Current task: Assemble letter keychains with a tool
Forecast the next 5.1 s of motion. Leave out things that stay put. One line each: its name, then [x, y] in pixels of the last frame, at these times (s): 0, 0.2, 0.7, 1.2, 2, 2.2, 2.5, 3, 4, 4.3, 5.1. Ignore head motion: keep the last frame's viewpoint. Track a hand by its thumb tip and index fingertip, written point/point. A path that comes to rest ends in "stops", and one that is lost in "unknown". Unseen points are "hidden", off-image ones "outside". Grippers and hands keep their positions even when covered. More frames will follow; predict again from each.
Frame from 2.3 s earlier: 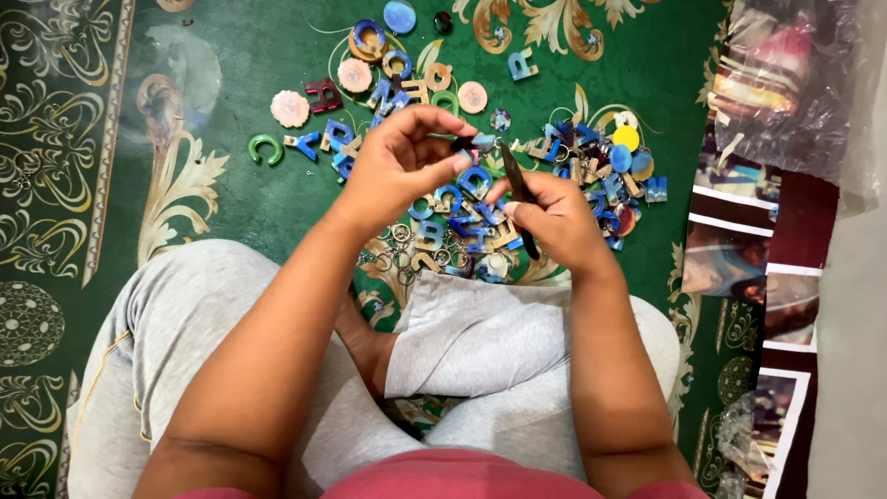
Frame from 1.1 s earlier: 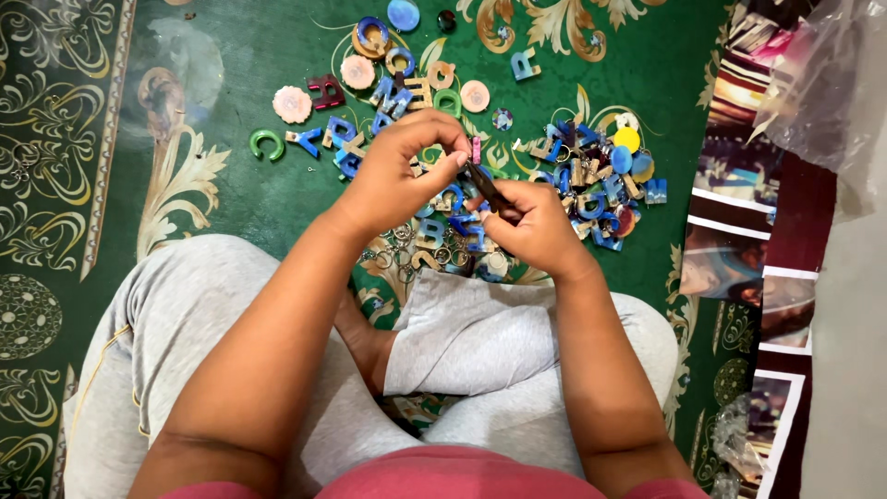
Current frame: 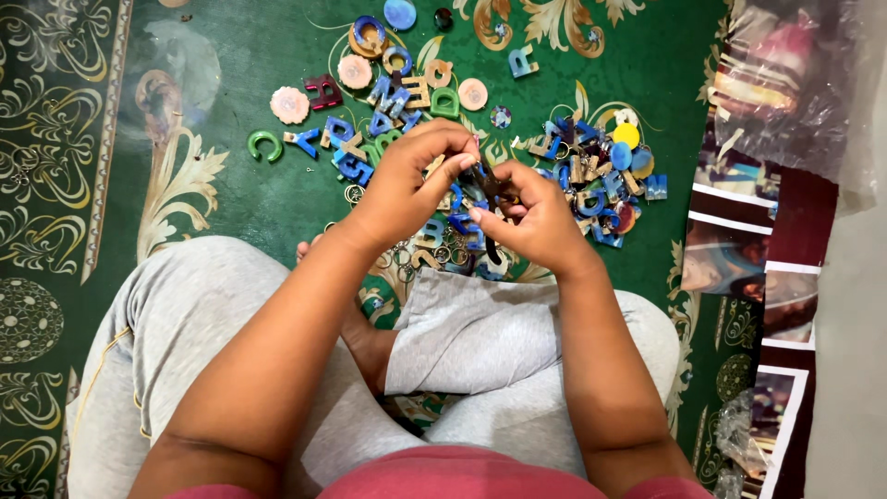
black pliers: [486, 191] [486, 192] [487, 191] [488, 191] [496, 170] [497, 165] [493, 166] [484, 189] [535, 182] [549, 182] [525, 176]
light blue and dark resin letter: [470, 182] [469, 182] [468, 181] [469, 183] [451, 173] [458, 174] [463, 175] [467, 200] hidden hidden hidden
left hand: [470, 153]/[475, 157] [470, 153]/[475, 157] [472, 153]/[475, 157] [472, 154]/[475, 157] [450, 144]/[456, 144] [448, 146]/[454, 149] [445, 141]/[453, 137] [411, 123]/[398, 105] [392, 128]/[387, 120] stops
right hand: [476, 215]/[484, 195] [472, 212]/[485, 193] [475, 213]/[486, 193] [476, 211]/[480, 191] [474, 185]/[480, 179] [474, 177]/[482, 178] [477, 179]/[480, 183] [474, 193]/[473, 188] [517, 198]/[526, 193] [528, 198]/[541, 194] [501, 202]/[511, 195]

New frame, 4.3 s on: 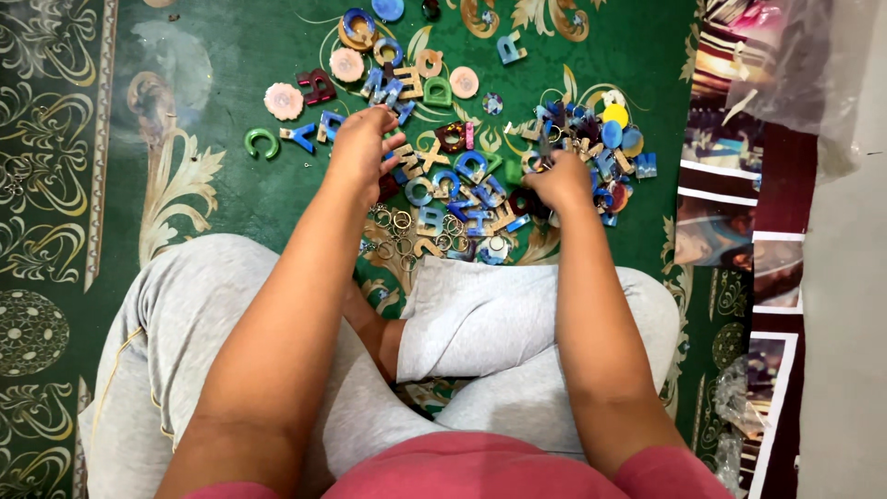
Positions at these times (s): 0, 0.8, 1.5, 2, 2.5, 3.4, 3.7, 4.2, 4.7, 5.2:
black pliers: [542, 164] [520, 157] [506, 160] [413, 205] [445, 176] [528, 135] [528, 135] [480, 171] [457, 194] [454, 196]
dark red round resin letter: [388, 186] [388, 186] [413, 160] [396, 158] [400, 169] hidden hidden hidden hidden hidden
left hand: [389, 116]/[383, 108] [392, 117]/[387, 109] [408, 153]/[414, 143] [387, 147]/[393, 143] [388, 158]/[396, 150] [447, 156]/[467, 146] [448, 152]/[458, 141] [371, 177]/[371, 184] [374, 176]/[378, 186] [376, 174]/[382, 184]
right hand: [523, 180]/[535, 176] [498, 184]/[507, 177] [482, 193]/[495, 179] [409, 226]/[421, 216] [420, 199]/[435, 197] [489, 136]/[515, 141] [490, 136]/[515, 140] [462, 203]/[474, 196] [450, 226]/[459, 218] [446, 222]/[456, 220]

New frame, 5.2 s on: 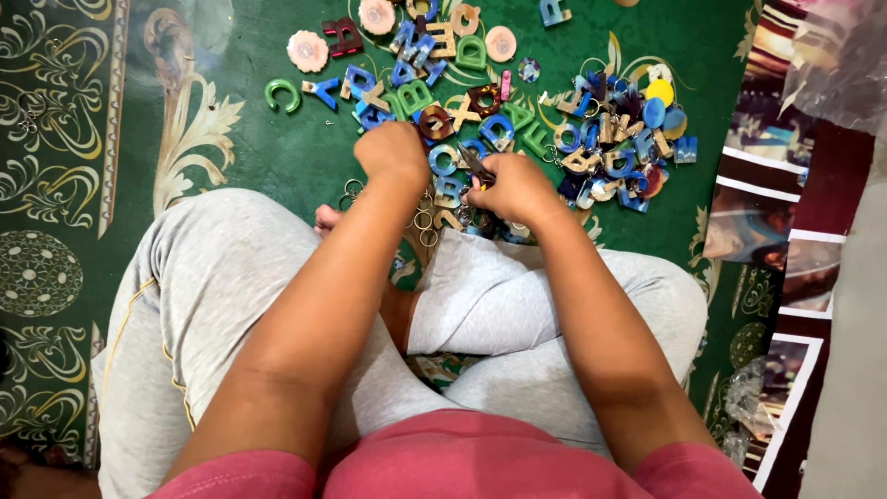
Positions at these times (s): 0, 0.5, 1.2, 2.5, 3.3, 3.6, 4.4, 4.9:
black pliers: [478, 169] [508, 122] [554, 95] [579, 88] [522, 106] [533, 102] [556, 91] [552, 88]
small metal ring: hidden [473, 123] [497, 96] [507, 99] [486, 112] [489, 113] [502, 105] [494, 97]
left hand: [398, 140]/[402, 151] [476, 135]/[473, 121] [483, 99]/[487, 105] [485, 120]/[489, 102] [476, 118]/[482, 107] [480, 118]/[486, 106] [496, 117]/[497, 104] [489, 102]/[492, 96]
right hand: [468, 197]/[478, 195] [476, 136]/[489, 134] [510, 102]/[534, 103] [534, 87]/[557, 93] [495, 120]/[510, 125] [498, 119]/[516, 125] [511, 104]/[532, 103] [525, 108]/[534, 94]

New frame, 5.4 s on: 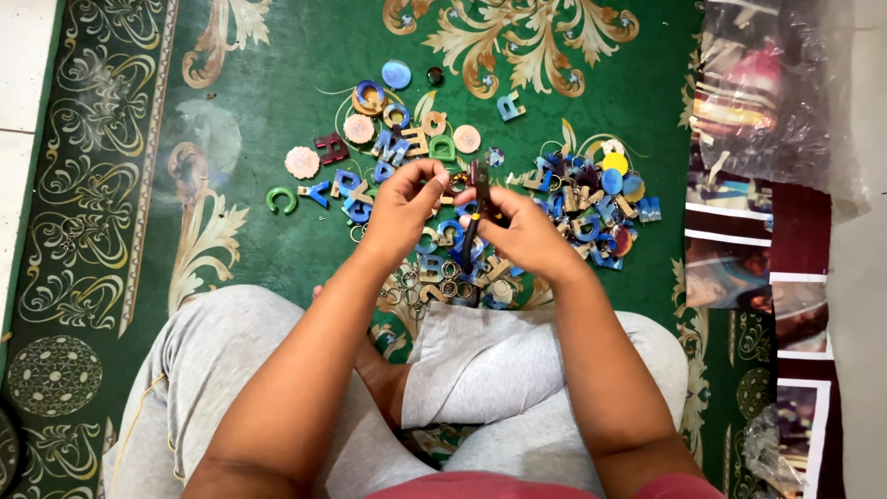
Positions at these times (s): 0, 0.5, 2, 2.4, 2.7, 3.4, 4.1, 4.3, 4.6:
black pliers: [481, 201] [470, 214] [470, 217] [470, 217] [471, 218] [470, 217] [465, 223] stops
left hand: [441, 179]/[446, 177] [441, 176]/[446, 174] [436, 177]/[445, 179] [437, 176]/[446, 179] [438, 176]/[446, 179] [439, 176]/[449, 179] [437, 182]/[441, 206] stops
right hand: [466, 226]/[456, 202] [466, 234]/[454, 230] [461, 240]/[455, 237] [467, 235]/[460, 234] [482, 237]/[462, 235] [469, 239]/[457, 234] [464, 239]/[452, 242] stops

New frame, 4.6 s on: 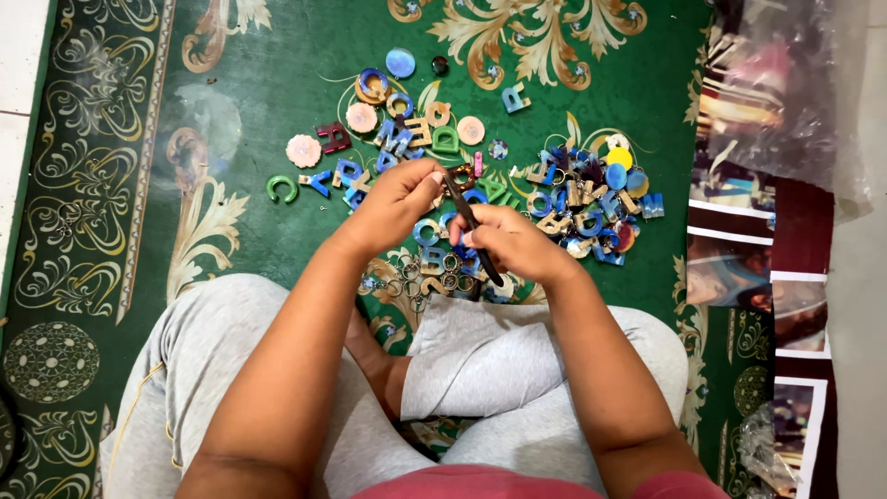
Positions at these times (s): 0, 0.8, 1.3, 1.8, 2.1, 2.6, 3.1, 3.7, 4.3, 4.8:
black pliers: [467, 215] [483, 211] [493, 202] [489, 207] [488, 207] [489, 203] [475, 207] [478, 204] [475, 214] [474, 214]
dark red round resin letter: hidden [419, 202] [416, 198] [440, 159] [442, 168] [449, 173] [451, 194] [454, 186] [454, 203] [452, 203]
small metal ring: [445, 172] hidden hidden [466, 165] [465, 166] [466, 161] [456, 170] [452, 167] hidden hidden
left hand: [438, 176]/[441, 196] [412, 200]/[404, 198] [421, 206]/[407, 189] [455, 183]/[450, 131] [458, 188]/[457, 139] [457, 184]/[459, 144] [451, 177]/[451, 172] [442, 166]/[450, 170] [455, 183]/[461, 189] [453, 182]/[463, 188]
right hand: [466, 235]/[453, 239] [476, 226]/[468, 230] [484, 224]/[476, 227] [485, 235]/[472, 235] [486, 235]/[472, 236] [483, 229]/[472, 230] [474, 233]/[470, 234] [490, 231]/[466, 194] [465, 246]/[470, 238] [465, 243]/[467, 233]

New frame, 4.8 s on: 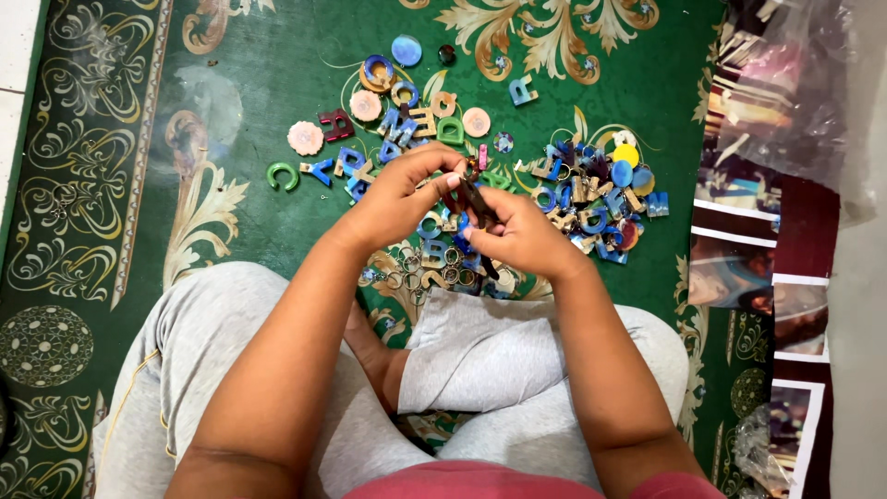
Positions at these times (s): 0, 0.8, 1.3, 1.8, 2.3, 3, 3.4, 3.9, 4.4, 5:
dark red round resin letter: [456, 197] [449, 192] [451, 195] [448, 192] [440, 185] [434, 169] [425, 171] stops
left hand: [458, 175]/[467, 181] [454, 167]/[463, 175] [455, 171]/[466, 178] [453, 167]/[464, 172] [442, 157]/[451, 160] [445, 150]/[446, 154] [448, 158]/[445, 161] [446, 166]/[438, 167] stops
right hand: [468, 237]/[470, 227] [493, 222]/[476, 197] [472, 223]/[460, 207] [461, 220]/[450, 205] [492, 215]/[477, 189] [480, 219]/[477, 186] [453, 224]/[470, 194] [452, 227]/[477, 195] [457, 222]/[477, 196] [462, 220]/[474, 197]

